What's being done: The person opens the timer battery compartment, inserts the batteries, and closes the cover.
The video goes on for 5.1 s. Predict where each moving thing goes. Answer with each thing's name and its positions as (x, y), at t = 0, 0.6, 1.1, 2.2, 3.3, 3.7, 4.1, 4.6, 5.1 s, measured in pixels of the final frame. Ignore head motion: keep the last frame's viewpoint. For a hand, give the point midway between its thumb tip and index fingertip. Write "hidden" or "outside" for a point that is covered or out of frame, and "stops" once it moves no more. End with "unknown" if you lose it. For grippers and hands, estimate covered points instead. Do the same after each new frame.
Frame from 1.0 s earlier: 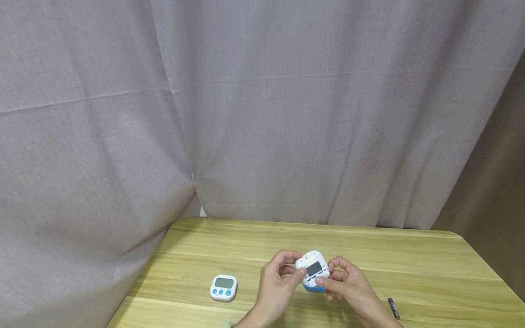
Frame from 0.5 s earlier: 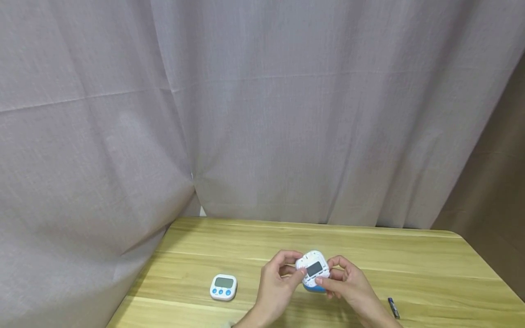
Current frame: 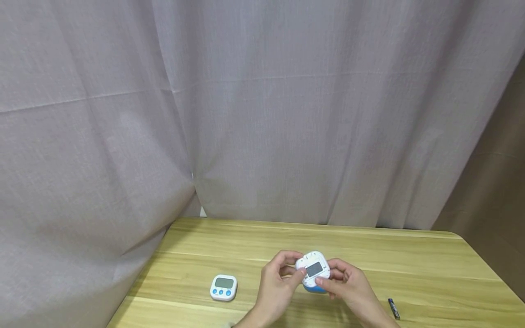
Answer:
white digital timer with blue buttons: (313, 269) (313, 269) (313, 268) (314, 266) (304, 255) (296, 251) (294, 253) (290, 256) (290, 256)
left hand: (313, 262) (313, 262) (312, 262) (315, 262) (313, 255) (307, 252) (304, 254) (293, 249) (291, 251)
right hand: (325, 273) (325, 275) (326, 275) (327, 265) (308, 253) (303, 253) (306, 255) (303, 247) (299, 254)

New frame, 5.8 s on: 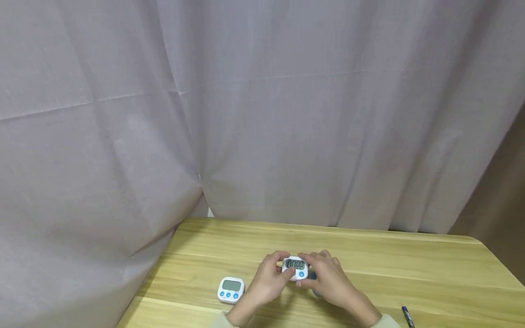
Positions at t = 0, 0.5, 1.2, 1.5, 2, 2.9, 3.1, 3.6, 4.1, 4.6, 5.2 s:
white digital timer with blue buttons: (295, 268) (296, 276) (298, 279) stops
white digital timer with blue buttons: (231, 290) (231, 290) (231, 290) (231, 290) (231, 290) (231, 290) (231, 290) (240, 290) (249, 283) (255, 280) (269, 277)
left hand: (301, 261) (302, 266) (305, 271) (305, 270) (301, 269) (260, 283) (256, 287) (251, 289) (265, 276) (274, 268) (289, 262)
right hand: (306, 269) (306, 277) (306, 282) (308, 278) (309, 269) (314, 263) stops

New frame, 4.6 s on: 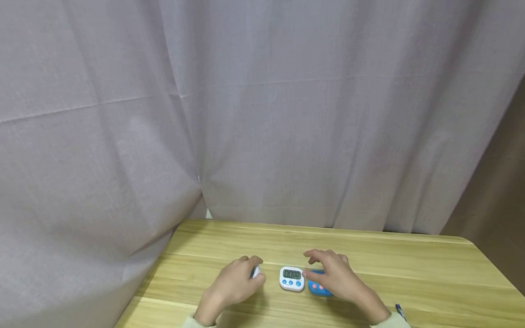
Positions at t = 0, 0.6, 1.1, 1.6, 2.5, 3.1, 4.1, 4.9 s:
white digital timer with blue buttons: (255, 272) (269, 268) (279, 261) (290, 256) (302, 247) (302, 247) (302, 248) hidden
left hand: (271, 267) (287, 261) (297, 255) (305, 250) (308, 248) (306, 250) (304, 249) unknown
right hand: (311, 263) (310, 262) (305, 260) (307, 257) (312, 253) stops

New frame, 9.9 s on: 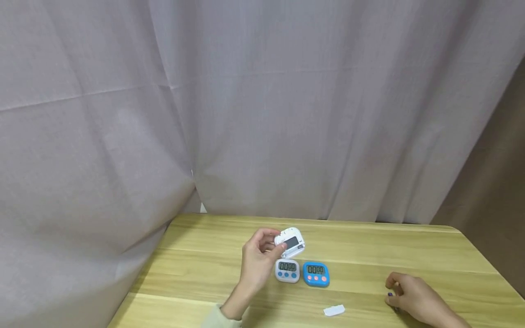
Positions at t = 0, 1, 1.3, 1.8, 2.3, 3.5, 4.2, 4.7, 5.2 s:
dark blue AAA battery: (391, 297) (385, 287) (374, 284) (363, 283) (347, 272) (321, 261) (309, 254) (302, 258) hidden
right hand: (390, 290) (386, 287) (378, 284) (367, 277) (353, 266) (330, 256) (318, 252) (311, 258) (307, 263)

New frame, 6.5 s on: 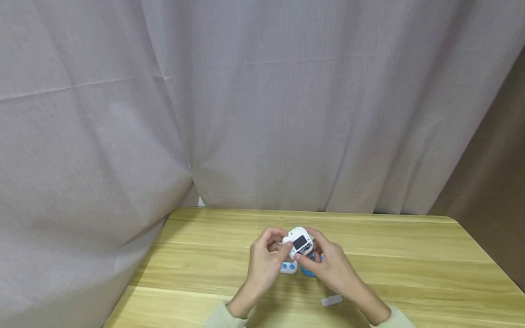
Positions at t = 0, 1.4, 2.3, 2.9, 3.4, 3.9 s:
right hand: (305, 242) (312, 244) (340, 299) stops

